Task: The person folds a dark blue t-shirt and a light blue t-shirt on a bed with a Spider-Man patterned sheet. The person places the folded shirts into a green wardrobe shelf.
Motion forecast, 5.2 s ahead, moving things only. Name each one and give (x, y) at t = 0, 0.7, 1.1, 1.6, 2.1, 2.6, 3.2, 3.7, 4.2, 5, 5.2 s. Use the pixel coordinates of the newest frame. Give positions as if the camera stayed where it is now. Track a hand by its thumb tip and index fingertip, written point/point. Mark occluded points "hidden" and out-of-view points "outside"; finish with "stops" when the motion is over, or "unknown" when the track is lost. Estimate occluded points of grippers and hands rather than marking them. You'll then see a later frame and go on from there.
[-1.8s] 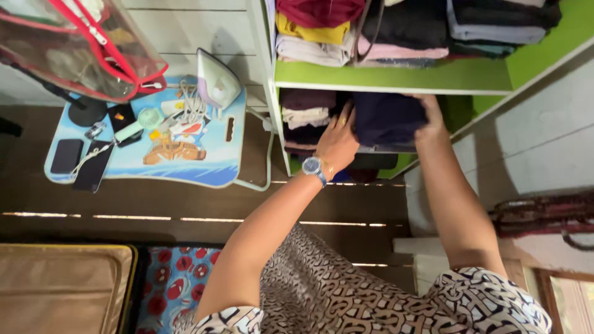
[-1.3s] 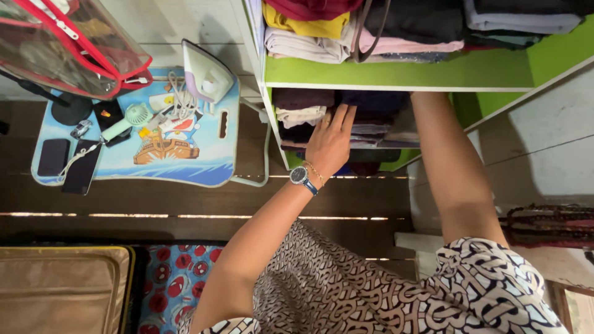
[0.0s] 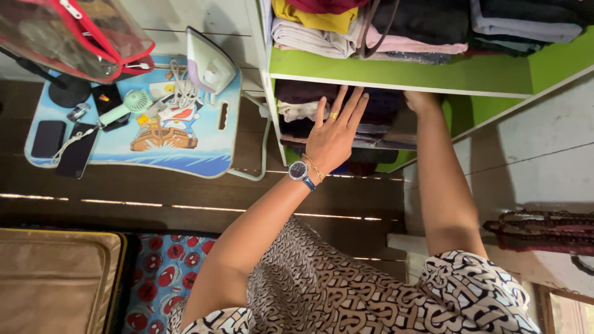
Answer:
left hand: (342, 127)/(364, 96) (202, 258)/(203, 229) outside outside outside outside outside outside outside outside outside
right hand: (403, 64)/(410, 61) (256, 230)/(257, 213) outside outside outside outside outside outside outside (112, 296)/(113, 284) outside/(71, 327)

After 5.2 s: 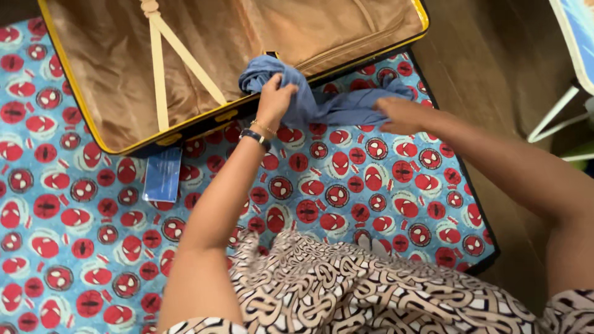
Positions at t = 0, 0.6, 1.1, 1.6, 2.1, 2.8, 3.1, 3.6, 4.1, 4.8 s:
light blue garment: (317, 100) (328, 126) (344, 133) (333, 132) (331, 134) (344, 138) (331, 155) (342, 159) (352, 159) (349, 139)
left hand: (293, 89)/(294, 84) (318, 175)/(325, 161) (285, 170)/(283, 166) (281, 159)/(284, 154) (268, 180)/(275, 155) (291, 154)/(280, 146) (288, 158)/(273, 166) (296, 171)/(310, 167) (311, 177)/(322, 155) (295, 155)/(289, 153)
right hand: (380, 129)/(374, 107) (337, 121)/(339, 126) (390, 133)/(392, 137) (359, 186)/(357, 176) (357, 174)/(345, 159) (364, 185)/(360, 156) (364, 168)/(367, 167) (355, 145)/(350, 150) (438, 77)/(416, 74) (362, 132)/(367, 132)

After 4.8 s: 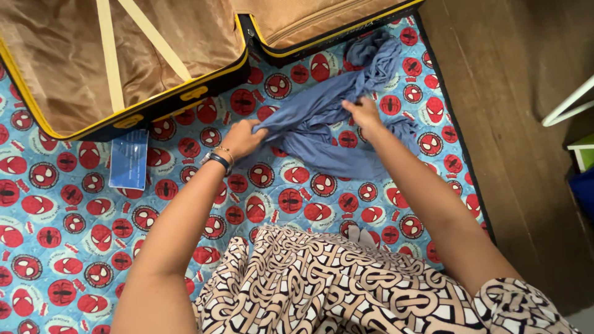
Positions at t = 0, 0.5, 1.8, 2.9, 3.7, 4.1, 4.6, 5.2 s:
light blue garment: (329, 111) (327, 117) (314, 94) (330, 92) (273, 77) (283, 104) (281, 112) (298, 123)
left hand: (267, 131)/(263, 127) (240, 115)/(240, 125) (206, 68)/(215, 61) (221, 75)/(229, 72) (132, 58)/(136, 45) (181, 119)/(188, 119) (147, 129)/(151, 128) (168, 150)/(172, 155)
right hand: (345, 103)/(351, 103) (393, 88)/(383, 96) (426, 44)/(431, 19) (450, 31)/(464, 6) (383, 48)/(384, 33) (341, 148)/(336, 132) (406, 103)/(397, 93) (412, 149)/(400, 142)

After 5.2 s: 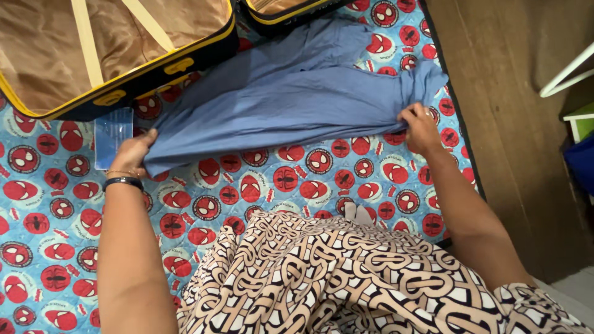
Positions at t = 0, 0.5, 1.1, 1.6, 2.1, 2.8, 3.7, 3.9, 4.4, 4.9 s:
light blue garment: (292, 100) (286, 118) (275, 114) (280, 115) (282, 120) (304, 119) (317, 116) (317, 116) (309, 121) (307, 117)
left hand: (155, 130)/(161, 135) (178, 150)/(178, 153) (172, 142)/(181, 141) (196, 140)/(194, 138) (189, 149)/(199, 150) (223, 150)/(229, 150) (265, 157)/(255, 154) (258, 143)/(253, 139) (206, 115)/(212, 123) (213, 125)/(216, 128)
right hand: (412, 128)/(400, 121) (389, 111)/(386, 105) (363, 158)/(362, 150) (294, 127)/(303, 115) (314, 128)/(310, 128) (341, 133)/(336, 139) (349, 132)/(344, 132) (349, 132)/(344, 133) (361, 115)/(353, 116) (348, 111)/(334, 115)

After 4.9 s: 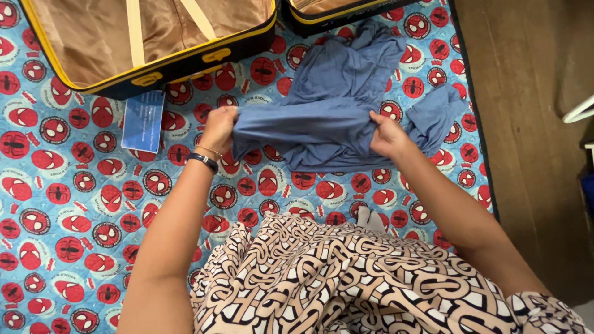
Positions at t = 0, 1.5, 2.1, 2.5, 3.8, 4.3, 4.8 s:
light blue garment: (329, 111) (390, 20) (327, 99) (320, 104) (325, 110) stops
right hand: (370, 109)/(356, 112) (461, 1)/outside (349, 161)/(344, 148) (358, 113)/(358, 111) (372, 118)/(374, 108) (455, 57)/(453, 43) (399, 87)/(412, 79)

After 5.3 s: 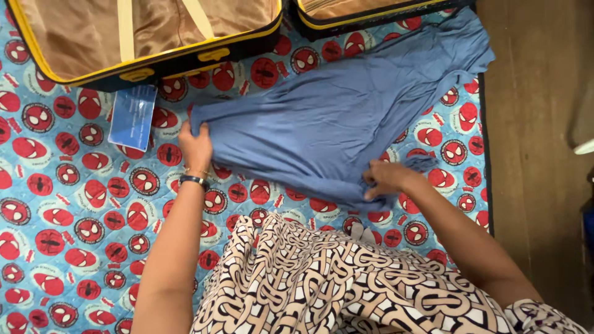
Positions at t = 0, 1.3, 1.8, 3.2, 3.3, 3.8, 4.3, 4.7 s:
light blue garment: (329, 125) (353, 109) (348, 114) (348, 116) (346, 116) (341, 120) (335, 120) (329, 117)
left hand: (205, 122)/(199, 119) (376, 144)/(372, 138) (372, 170)/(371, 161) (223, 103)/(210, 108) (221, 103)/(211, 109) (225, 112)/(213, 117) (205, 127)/(205, 101) (215, 109)/(203, 83)
right hand: (366, 196)/(371, 184) (464, 64)/(471, 74) (457, 65)/(471, 74) (361, 73)/(362, 57) (360, 71)/(361, 60) (361, 67)/(363, 64) (368, 60)/(368, 56) (359, 50)/(363, 39)

